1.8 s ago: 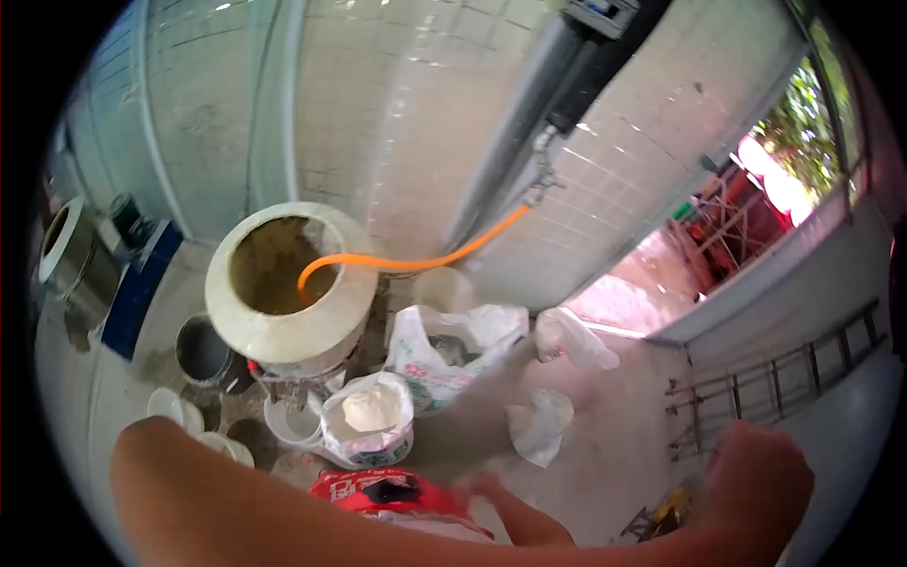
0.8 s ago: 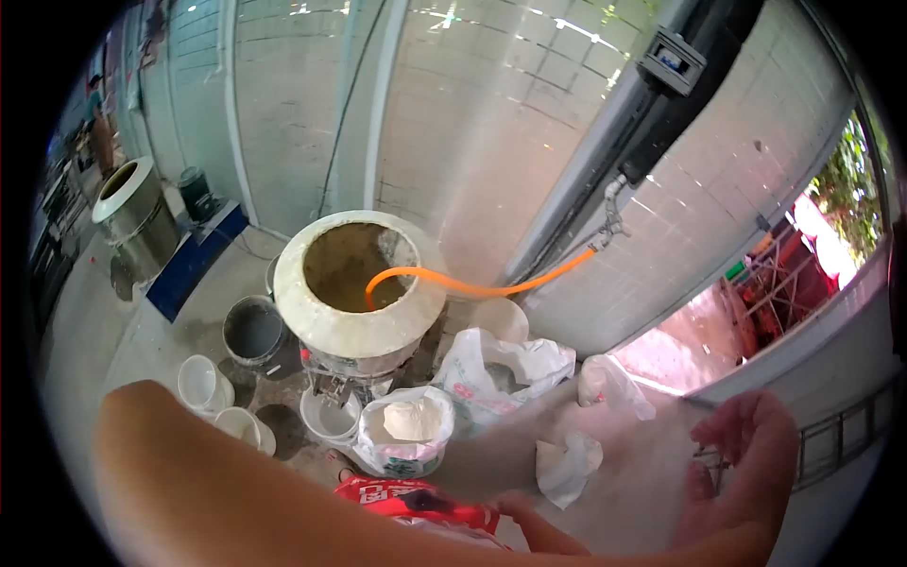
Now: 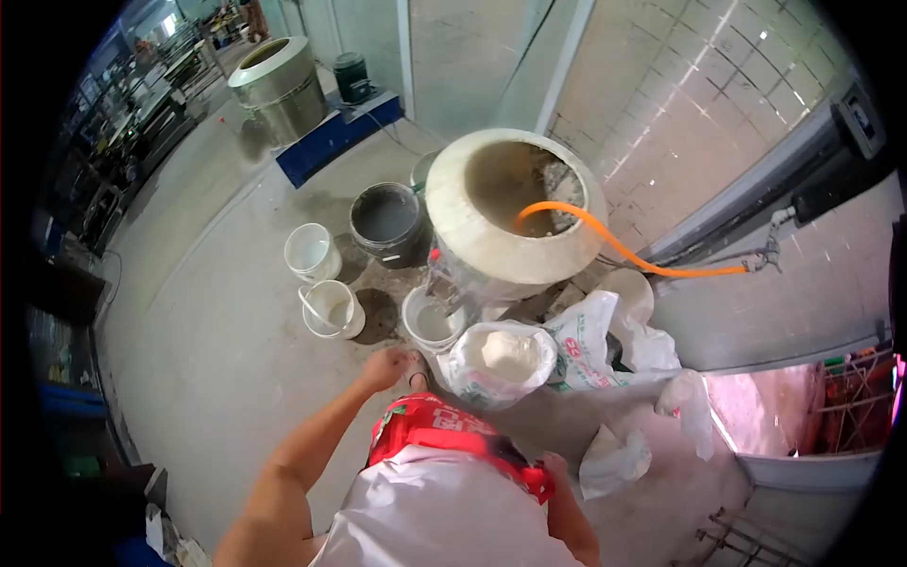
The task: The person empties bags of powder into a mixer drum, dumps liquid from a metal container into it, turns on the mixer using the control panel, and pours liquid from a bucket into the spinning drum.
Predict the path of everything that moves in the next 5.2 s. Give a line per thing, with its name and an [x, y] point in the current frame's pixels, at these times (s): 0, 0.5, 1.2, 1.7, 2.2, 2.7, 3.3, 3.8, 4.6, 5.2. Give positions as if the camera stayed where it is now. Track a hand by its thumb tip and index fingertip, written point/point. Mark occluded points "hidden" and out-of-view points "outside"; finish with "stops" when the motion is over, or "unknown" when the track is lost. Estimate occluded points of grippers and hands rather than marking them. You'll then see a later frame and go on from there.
left hand: [406, 365]/[407, 361] [335, 368]/[336, 370] [375, 290]/[374, 295] [375, 291]/[374, 295] [374, 293]/[374, 299] [376, 280]/[373, 284] [356, 293]/[357, 298] [365, 286]/[366, 290] [356, 286]/[356, 289] [358, 290]/[357, 293]
right hand: [534, 464]/[537, 461] [543, 423]/[540, 424] [516, 441]/[515, 441] [531, 414]/[530, 412] [522, 432]/[523, 429] [513, 427]/[514, 428] [517, 407]/[517, 405] [508, 420]/[509, 417] stops

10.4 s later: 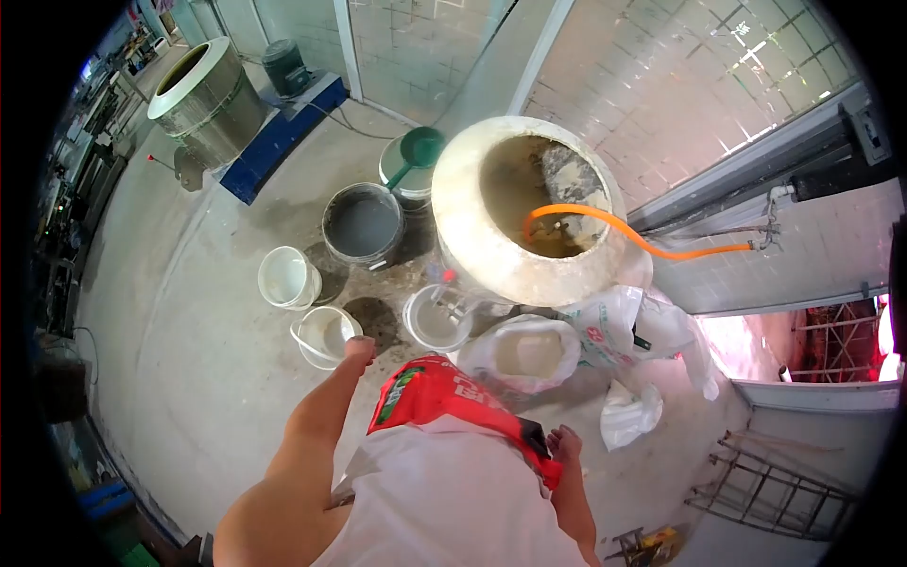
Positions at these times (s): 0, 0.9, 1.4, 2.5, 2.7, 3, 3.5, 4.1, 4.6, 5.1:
left hand: [371, 340]/[374, 347] [371, 339]/[372, 343] [370, 338]/[371, 342] [372, 348]/[373, 349] [371, 350]/[372, 351] [372, 340]/[371, 344] [373, 334]/[375, 343] [374, 336]/[375, 345] [373, 351]/[371, 355] [361, 372]/[363, 373]
right hand: [560, 431]/[562, 424] [558, 434]/[558, 430] [559, 429]/[558, 426] [561, 424]/[559, 431] [561, 425]/[561, 432] [559, 429]/[559, 432] [556, 432]/[556, 429] [561, 428]/[560, 425] [546, 386]/[545, 385] [549, 384]/[549, 384]

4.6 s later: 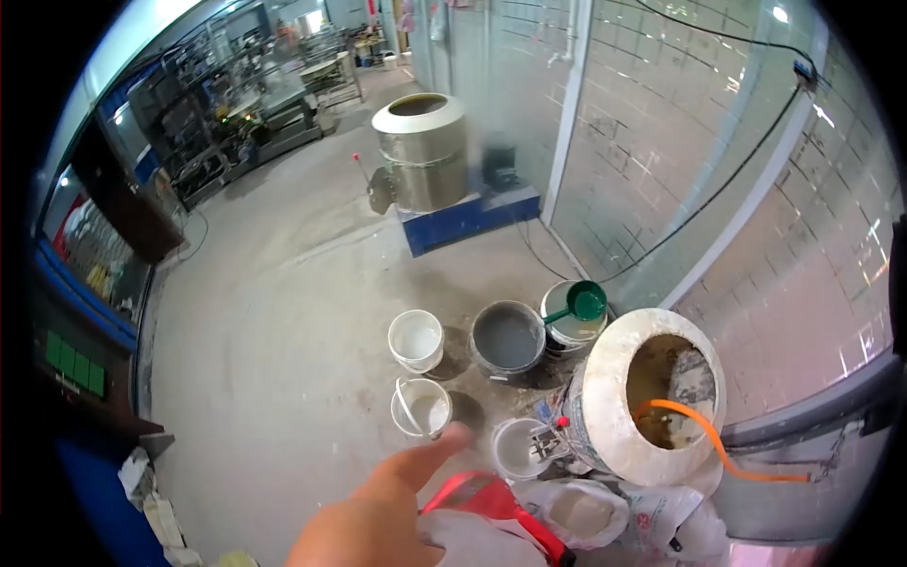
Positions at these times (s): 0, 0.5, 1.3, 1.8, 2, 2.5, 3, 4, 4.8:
left hand: [470, 443]/[465, 445] [442, 452]/[443, 453] [474, 440]/[471, 446] [476, 440]/[475, 444] [474, 439]/[473, 442] [488, 442]/[487, 445] [498, 438]/[496, 441] [491, 442]/[489, 445] [491, 497]/[488, 499]
right hand: [584, 543]/[584, 542] [588, 542]/[588, 542] outside outside outside outside outside outside unknown

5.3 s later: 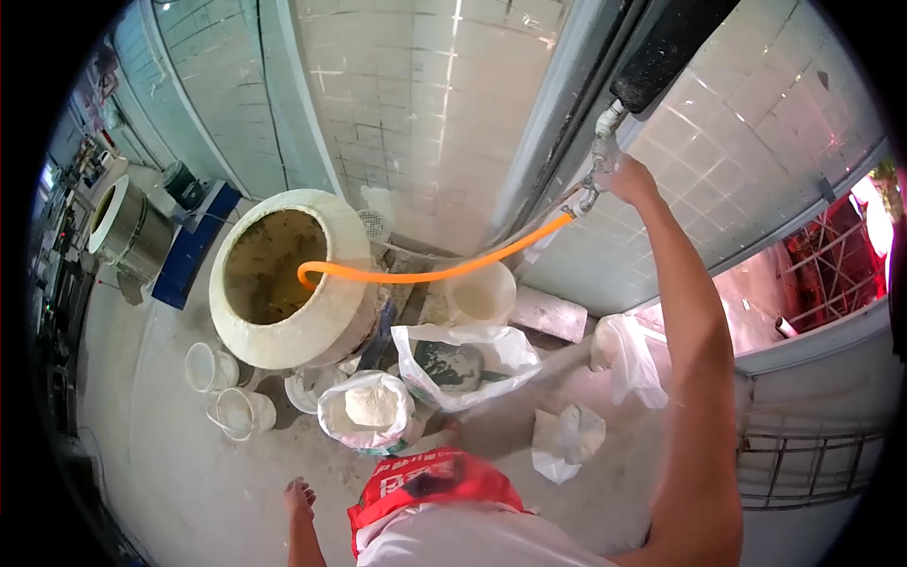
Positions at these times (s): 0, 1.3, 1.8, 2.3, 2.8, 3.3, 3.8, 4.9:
orange hose: [432, 275] [455, 278] [414, 296] [464, 301] [474, 291] [566, 321] [523, 274] [523, 274]
left hand: [300, 480]/[301, 480] [324, 552]/[326, 553] [296, 510]/[298, 511] [323, 504]/[324, 503] [321, 478]/[323, 476] [402, 363]/[379, 358] [403, 327]/[401, 316] [411, 322]/[415, 327]
right hand: [605, 174]/[617, 163] [292, 279]/[300, 271] [309, 261]/[319, 256] [322, 275]/[331, 269] [400, 252]/[399, 249] [498, 296]/[503, 292] [485, 371]/[489, 371] [487, 368]/[492, 364]

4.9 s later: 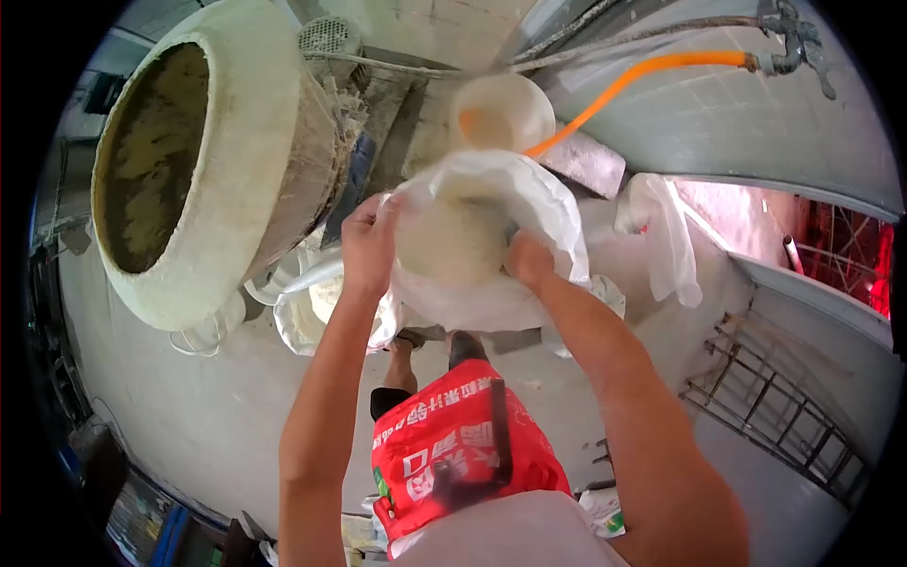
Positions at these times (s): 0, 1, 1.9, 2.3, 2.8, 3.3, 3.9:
small white flour sack: [319, 312] [319, 312] [338, 310] [345, 302] [339, 324] [330, 351] [323, 352]
dark green flour scoop: [485, 230] [480, 255] hidden hidden hidden hidden hidden
left hand: [396, 196]/[406, 203] [415, 200]/[424, 194] [394, 306]/[372, 295] [404, 284]/[396, 282] [402, 329]/[391, 327] [356, 396]/[353, 391] [335, 407]/[334, 394]
right hand: [517, 248]/[524, 239] [475, 260]/[482, 270] [409, 380]/[402, 381] [457, 449]/[451, 446] [472, 453]/[467, 450] [435, 384]/[447, 372] [416, 310]/[418, 315]

